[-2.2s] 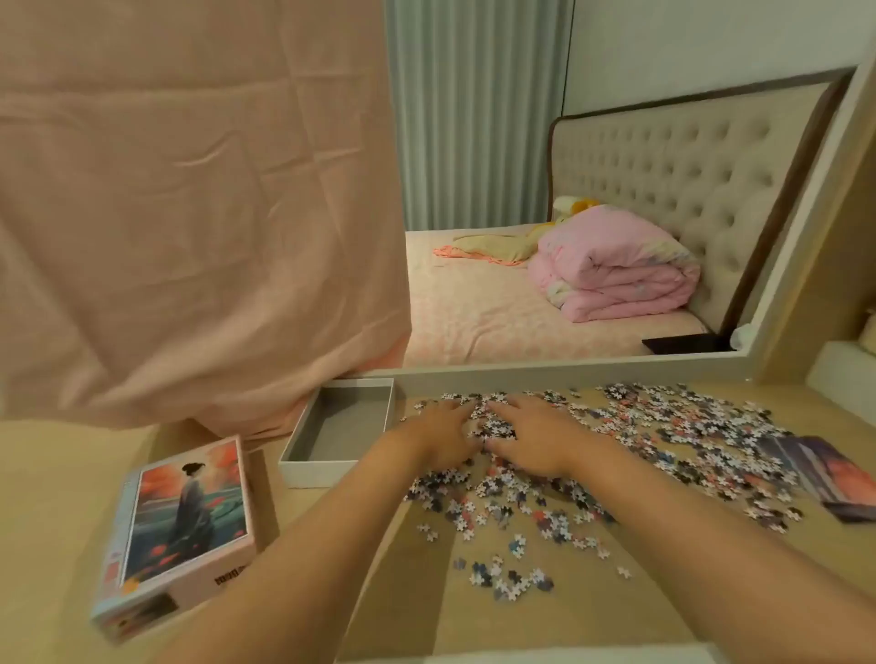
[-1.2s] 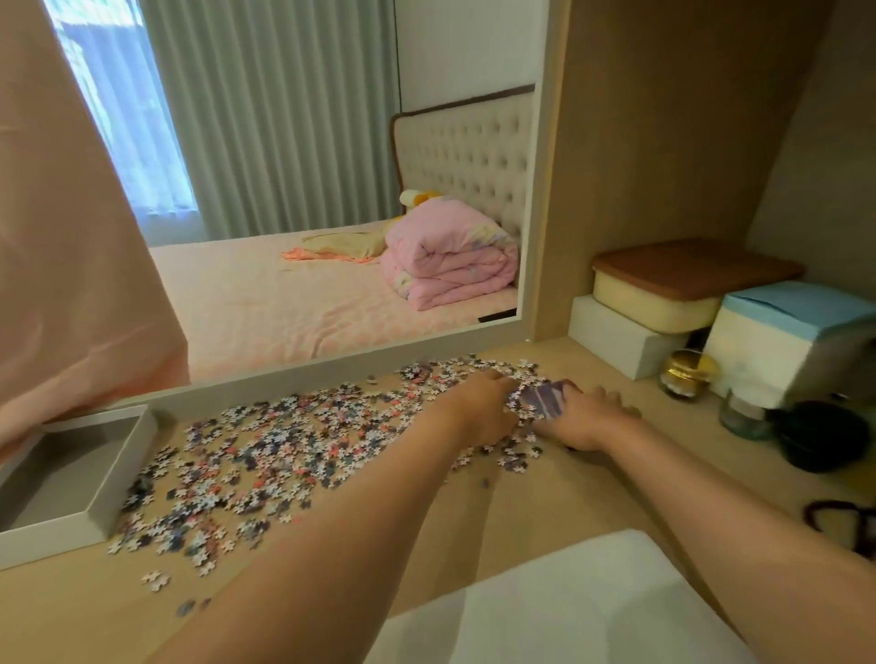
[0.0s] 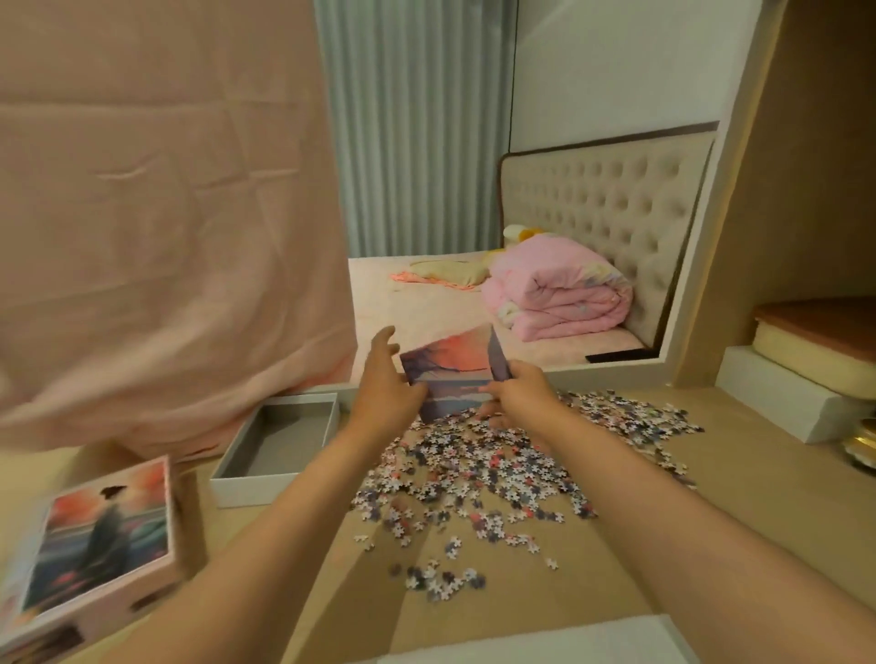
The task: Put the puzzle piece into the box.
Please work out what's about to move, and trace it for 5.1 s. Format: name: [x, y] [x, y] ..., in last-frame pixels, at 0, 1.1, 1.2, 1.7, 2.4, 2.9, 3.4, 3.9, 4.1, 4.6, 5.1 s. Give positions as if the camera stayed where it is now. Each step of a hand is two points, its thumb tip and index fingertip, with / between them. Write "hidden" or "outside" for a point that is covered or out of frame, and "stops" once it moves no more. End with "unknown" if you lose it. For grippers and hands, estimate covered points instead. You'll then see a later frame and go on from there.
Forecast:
folded puzzle picture sheet: [453, 370] [290, 438] [288, 443] [266, 453] stops
handful of puzzle pieces: hidden hidden hidden hidden [406, 458] [401, 458] [292, 433] [298, 454] hidden hidden hidden
left hand: [425, 385]/[403, 333] [272, 460]/[289, 453] [268, 464]/[283, 472] [339, 453]/[355, 430] [398, 468]/[396, 445] [381, 454]/[390, 457] [279, 434]/[293, 437] [286, 439]/[297, 426] [316, 417]/[328, 397] [415, 482]/[401, 444] [419, 480]/[417, 444]
right hand: [492, 387]/[486, 377] [282, 441]/[283, 420] [279, 457]/[277, 460] [360, 478]/[361, 428] [401, 469]/[410, 436] [405, 460]/[403, 455] [290, 427]/[290, 424] [323, 410]/[320, 403] [334, 471]/[339, 433] [426, 469]/[424, 427] [426, 482]/[425, 439]

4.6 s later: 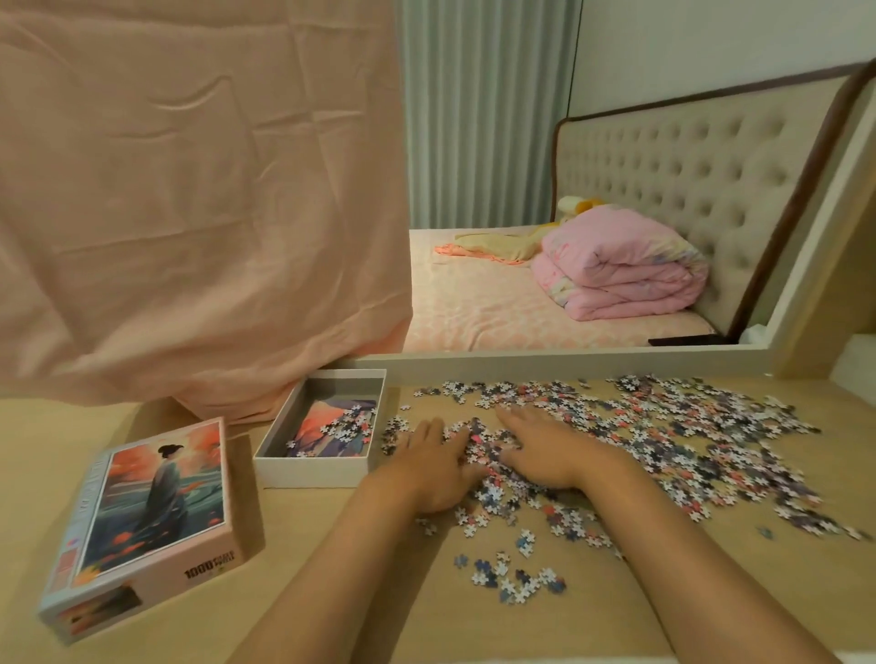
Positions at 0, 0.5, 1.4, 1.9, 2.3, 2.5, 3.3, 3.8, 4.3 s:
handful of puzzle pieces: [486, 446] [493, 451] [365, 397] [333, 416] hidden hidden hidden hidden hidden
handful of puzzle pieces: hidden hidden hidden hidden hidden [484, 392] [508, 418] [508, 416] [465, 383]
left hand: [486, 465]/[468, 422] [490, 463]/[485, 424] [355, 408]/[358, 402] [325, 411]/[340, 403] [390, 381]/[402, 363] [467, 388]/[466, 371] [510, 439]/[496, 386] [503, 419]/[507, 407] [455, 390]/[452, 386]
right hand: [495, 452]/[491, 405] [497, 467]/[493, 419] [375, 396]/[374, 393] [332, 412]/[333, 411] [424, 386]/[423, 389] [493, 399]/[497, 378] [514, 436]/[519, 389] [510, 430]/[504, 404] [463, 400]/[461, 385]

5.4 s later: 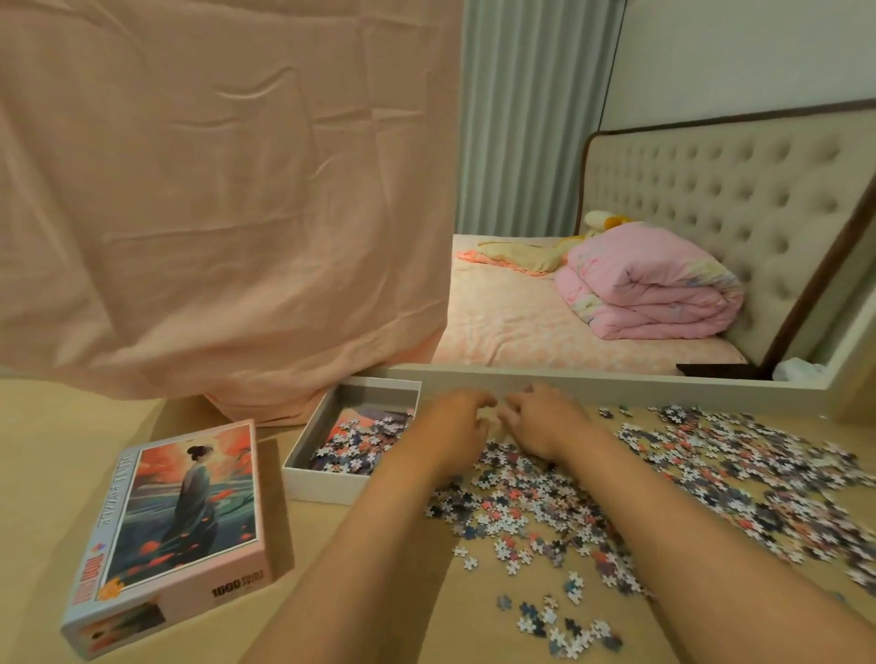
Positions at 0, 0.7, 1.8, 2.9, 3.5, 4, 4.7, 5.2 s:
open white puzzle box: [355, 440] [355, 440] [355, 440] [355, 440] [378, 449] [537, 411] [564, 417] [560, 424]
handful of puzzle pieces: hidden hidden [563, 464] [380, 432] hidden hidden hidden hidden
left hand: [486, 413]/[496, 393] [601, 471]/[580, 420] [560, 473]/[560, 456] [364, 433]/[371, 397] [418, 469]/[411, 430] [519, 428]/[538, 429] [586, 495]/[572, 455] [580, 481]/[567, 459]
right hand: [499, 405]/[504, 399] [591, 419]/[593, 408] [567, 478]/[563, 459] [400, 402]/[379, 388] [432, 437]/[418, 430] [568, 412]/[547, 402] [580, 433]/[564, 421] [612, 432]/[582, 425]

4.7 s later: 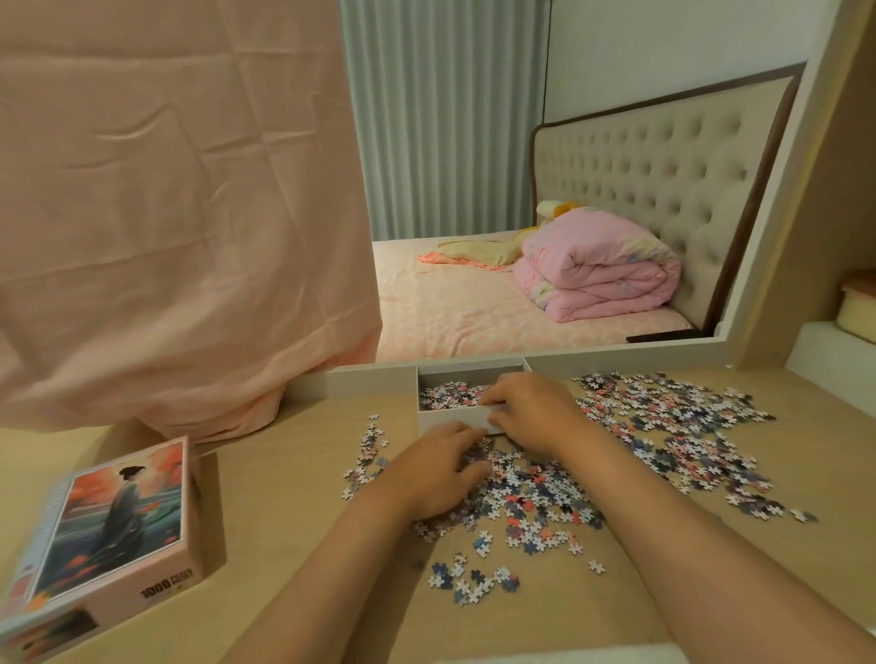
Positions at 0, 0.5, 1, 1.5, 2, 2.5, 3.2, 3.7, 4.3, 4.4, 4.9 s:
handful of puzzle pieces: hidden hidden hidden hidden hidden [452, 480] [454, 485] [462, 467] [461, 394] hidden hidden
left hand: [492, 463]/[486, 430] [483, 450]/[478, 433] [450, 440]/[469, 439] [374, 447]/[393, 446] [358, 487]/[359, 459] [438, 494]/[425, 450] [456, 496]/[456, 474] [457, 456]/[458, 457] [450, 395]/[466, 375] [454, 411]/[464, 387] [444, 443]/[441, 415]
right hand: [489, 408]/[477, 400] [515, 404]/[490, 401] [534, 457]/[495, 455] [406, 424]/[377, 404] [406, 460]/[373, 462] [468, 465]/[456, 443] [454, 490]/[451, 479] [471, 480]/[471, 475] [471, 382]/[462, 384] [474, 393]/[464, 398] [451, 439]/[438, 432]

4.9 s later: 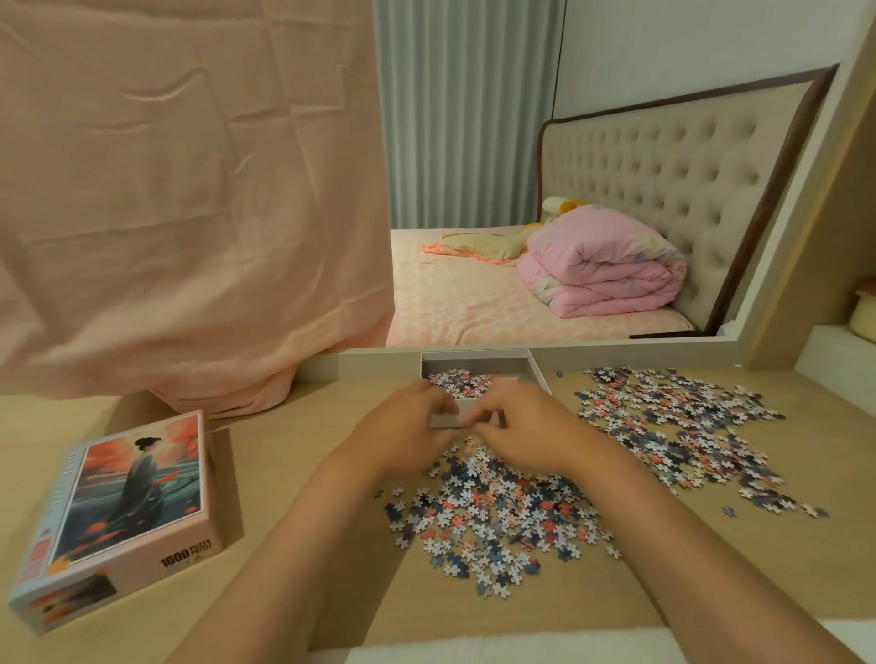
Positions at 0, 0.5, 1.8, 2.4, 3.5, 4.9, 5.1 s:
handful of puzzle pieces: hidden [475, 463] [467, 382] hidden hidden hidden hidden
left hand: [464, 427]/[460, 400] [466, 470]/[470, 452] [456, 372]/[460, 362] [519, 477]/[512, 438] [498, 475]/[494, 443] [469, 446]/[468, 433] [474, 465]/[471, 440]
right hand: [472, 423]/[458, 416] [476, 476]/[469, 446] [471, 371]/[471, 379] [531, 450]/[513, 438] [503, 474]/[497, 442] [487, 408]/[475, 404] [500, 461]/[481, 441]

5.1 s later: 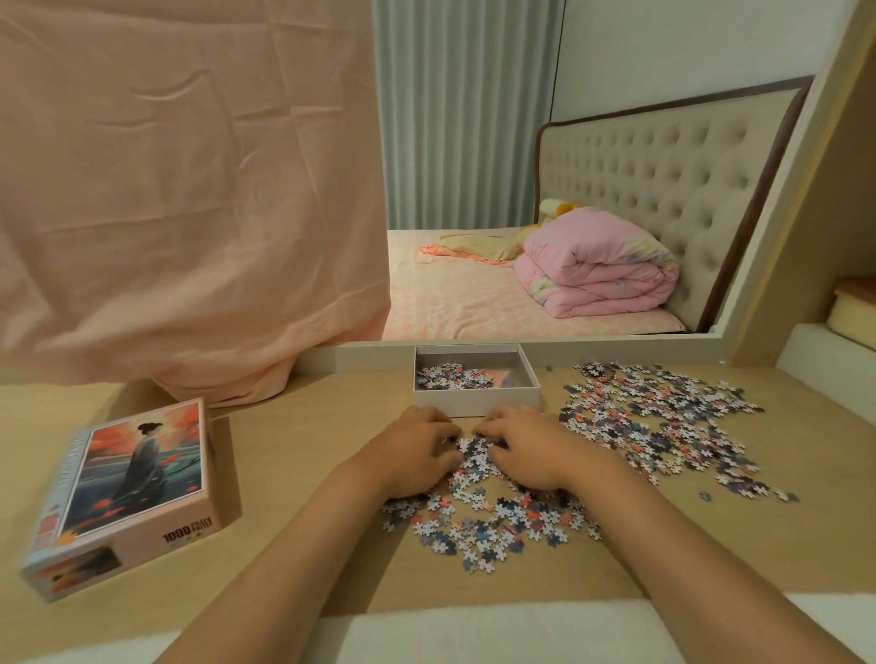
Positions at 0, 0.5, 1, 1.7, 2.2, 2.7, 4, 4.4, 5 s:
handful of puzzle pieces: [474, 450] [465, 467] [471, 453] [460, 366] hidden hidden hidden hidden hidden
handful of puzzle pieces: hidden hidden hidden hidden hidden hidden [495, 475] [481, 462] [475, 449]
left hand: [464, 451]/[462, 429] [464, 498]/[452, 425] [459, 459]/[469, 448] [450, 359]/[453, 357] [413, 386]/[417, 374] [406, 455]/[418, 448] [502, 510]/[484, 440] [486, 502]/[474, 424] [470, 450]/[472, 445]
right hand: [489, 448]/[471, 429] [472, 496]/[479, 428] [479, 459]/[468, 447] [483, 356]/[474, 346] [472, 366]/[457, 363] [443, 449]/[426, 443] [519, 502]/[510, 456] [498, 497]/[470, 425] [481, 459]/[473, 434]

